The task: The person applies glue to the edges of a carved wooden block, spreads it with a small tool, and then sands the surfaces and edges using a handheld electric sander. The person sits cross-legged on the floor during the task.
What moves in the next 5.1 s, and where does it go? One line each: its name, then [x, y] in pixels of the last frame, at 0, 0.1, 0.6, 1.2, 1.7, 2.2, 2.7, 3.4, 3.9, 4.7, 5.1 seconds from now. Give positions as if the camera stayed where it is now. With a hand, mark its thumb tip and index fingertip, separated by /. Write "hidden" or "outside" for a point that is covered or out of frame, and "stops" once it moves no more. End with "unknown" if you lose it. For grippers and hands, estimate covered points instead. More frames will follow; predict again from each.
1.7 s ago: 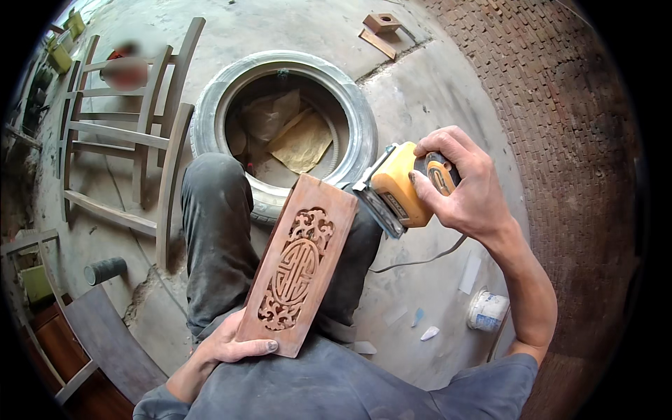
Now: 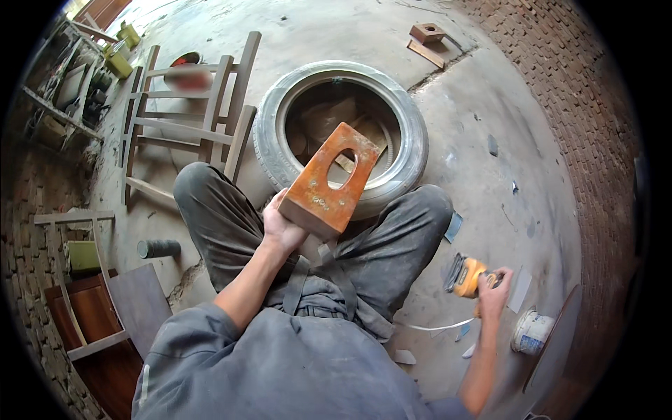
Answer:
yellow electric sander: [468, 277] [453, 287] [423, 295] hidden hidden hidden hidden hidden hidden hidden [430, 299]
left hand: [285, 188]/[305, 180] [290, 186]/[308, 177] [281, 194]/[296, 185] [286, 200]/[303, 195] [303, 215]/[319, 215] [309, 217]/[326, 215] [337, 224]/[356, 228] [314, 209]/[318, 197] [270, 106]/[273, 82] [199, 208]/[183, 134] [216, 176]/[217, 147]
right hand: [483, 275]/[497, 271] [466, 284]/[479, 281] [429, 288]/[442, 290] [457, 277]/[459, 279] [433, 307]/[388, 366] [338, 206]/[339, 182] [353, 181]/[358, 162] [345, 181]/[342, 153] [356, 176]/[359, 154] [472, 188]/[473, 166] [389, 263]/[430, 238]

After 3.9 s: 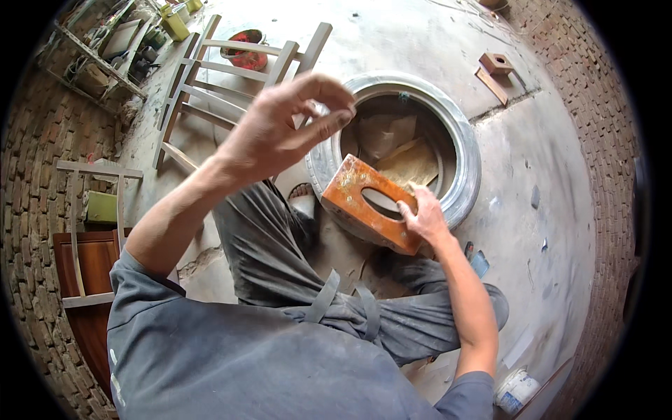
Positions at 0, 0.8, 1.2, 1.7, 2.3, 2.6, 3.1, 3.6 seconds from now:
left hand: [345, 126]/[353, 98] [249, 264]/[242, 177] [262, 182]/[270, 150] [269, 216]/[285, 199] [264, 211]/[275, 207] [272, 252]/[283, 247] [265, 317]/[240, 278] [241, 306]/[224, 314]
right hand: [404, 205]/[413, 183] [516, 256]/[523, 235] [415, 308]/[461, 293] [458, 301]/[452, 289] [471, 307]/[460, 296] [443, 329]/[434, 316] [415, 363]/[423, 336] [362, 381]/[364, 365]

